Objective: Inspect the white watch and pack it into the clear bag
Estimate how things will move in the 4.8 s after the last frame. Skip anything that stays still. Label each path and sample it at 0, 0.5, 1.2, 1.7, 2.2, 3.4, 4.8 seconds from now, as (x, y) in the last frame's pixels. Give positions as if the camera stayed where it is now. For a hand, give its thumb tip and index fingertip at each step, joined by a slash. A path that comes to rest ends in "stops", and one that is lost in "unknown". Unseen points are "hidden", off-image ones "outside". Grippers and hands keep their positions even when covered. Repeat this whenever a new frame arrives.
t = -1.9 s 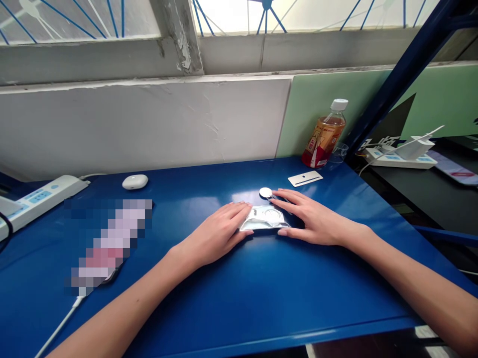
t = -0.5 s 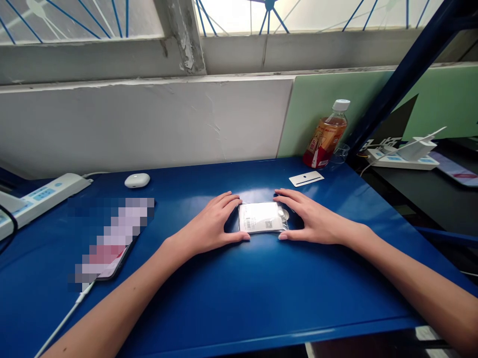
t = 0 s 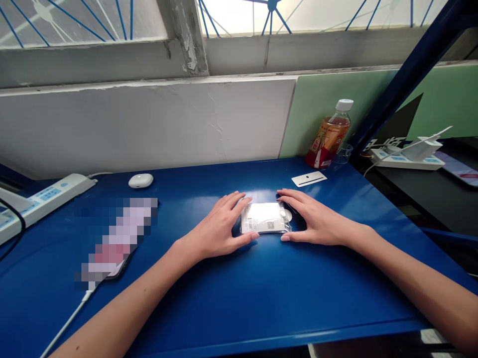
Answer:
left hand: (256, 236)/(252, 201) (265, 235)/(263, 203) (264, 232)/(267, 206) (253, 226)/(257, 203) (258, 229)/(257, 202) (260, 234)/(263, 208) (261, 235)/(265, 209)
right hand: (283, 240)/(276, 202) (277, 232)/(273, 197) (284, 220)/(269, 202) (287, 215)/(274, 207) (280, 222)/(270, 209) (277, 222)/(271, 211) (284, 227)/(272, 213)

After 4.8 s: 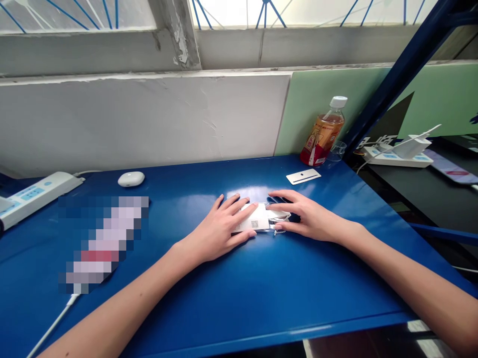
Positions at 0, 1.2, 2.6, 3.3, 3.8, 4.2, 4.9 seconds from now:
white wristwatch: (278, 214) (322, 190) (257, 186) stops
left hand: (254, 233)/(259, 207) (255, 236)/(259, 208) (261, 197)/(277, 221) (266, 204)/(280, 220) (264, 204)/(282, 217) (267, 204)/(282, 216) (262, 204)/(280, 215)
right hand: (278, 225)/(267, 211) (325, 161)/(315, 185) (249, 172)/(231, 171) (251, 166)/(229, 173) (253, 162)/(229, 170) (256, 157)/(230, 172) (261, 157)/(231, 169)

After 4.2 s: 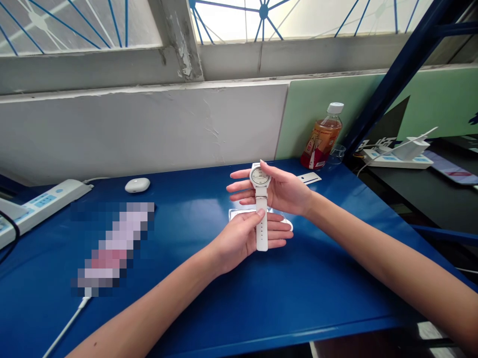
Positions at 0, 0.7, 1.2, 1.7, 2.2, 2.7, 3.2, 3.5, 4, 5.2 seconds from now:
white wristwatch: (261, 189) (259, 188) (262, 188) (262, 192) (265, 193) (264, 193) (263, 193) (263, 192) (269, 178) (263, 198)
left hand: (269, 207)/(284, 219) (264, 208)/(281, 218) (271, 207)/(275, 212) (274, 210)/(281, 218) (277, 216)/(287, 221) (275, 213)/(282, 217) (274, 214)/(281, 215) (273, 214)/(279, 215) (246, 192)/(272, 202) (276, 213)/(287, 222)
right hand: (257, 163)/(233, 177) (262, 162)/(234, 175) (261, 158)/(258, 166) (253, 175)/(237, 173) (255, 179)/(236, 177) (259, 176)/(236, 177) (259, 176)/(236, 177) (260, 174)/(237, 175) (277, 142)/(266, 155) (259, 161)/(238, 182)

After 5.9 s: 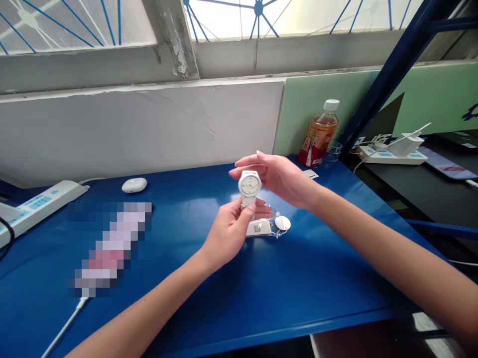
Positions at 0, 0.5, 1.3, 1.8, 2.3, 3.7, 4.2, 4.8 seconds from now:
white wristwatch: (249, 187) (274, 209) (285, 200) (275, 208) (276, 211) (272, 210) hidden hidden
left hand: (259, 200)/(266, 204) (258, 215)/(264, 204) (261, 237)/(261, 207) (256, 227)/(258, 204) (257, 229)/(258, 206) (257, 229)/(258, 205) (256, 228)/(258, 207) (262, 234)/(259, 207)
right hand: (258, 151)/(240, 166) (280, 215)/(271, 207) (293, 194)/(288, 194) (277, 205)/(275, 204) (275, 209)/(271, 205) (282, 222)/(281, 219) (277, 227)/(263, 214) (277, 229)/(264, 216)

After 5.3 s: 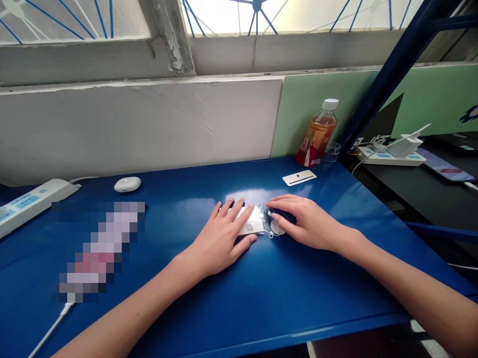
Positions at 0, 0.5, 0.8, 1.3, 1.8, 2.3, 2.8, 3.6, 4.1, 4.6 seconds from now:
clear plastic bag with white card insert: (254, 220) (251, 220) (251, 220) (251, 219) (250, 219) (252, 219) (251, 220) (253, 218) (257, 217) (269, 218)
right hand: (274, 216)/(264, 209) (268, 226)/(256, 214) (267, 228)/(257, 212) (262, 241)/(255, 214) (257, 259)/(254, 213) (259, 256)/(254, 211) (262, 248)/(250, 215) (276, 210)/(259, 201) (278, 209)/(270, 209) (279, 194)/(277, 199)

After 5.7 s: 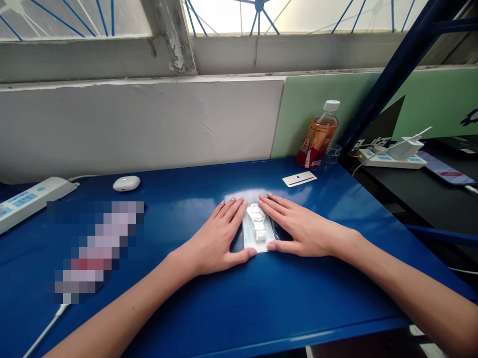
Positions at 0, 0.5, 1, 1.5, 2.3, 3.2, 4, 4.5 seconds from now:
clear plastic bag with white card insert: (258, 227) (259, 228) (259, 228) (259, 228) (259, 228) (256, 223) (253, 217) (251, 219)
left hand: (255, 252)/(251, 204) (255, 252)/(250, 206) (255, 255)/(255, 205) (256, 255)/(253, 208) (255, 255)/(253, 206) (249, 243)/(246, 202) (248, 229)/(243, 203) (249, 235)/(242, 205)
right hand: (268, 249)/(256, 204) (268, 250)/(258, 203) (269, 250)/(261, 202) (270, 251)/(259, 202) (271, 251)/(260, 201) (269, 238)/(264, 197) (271, 218)/(265, 208) (271, 232)/(264, 202)

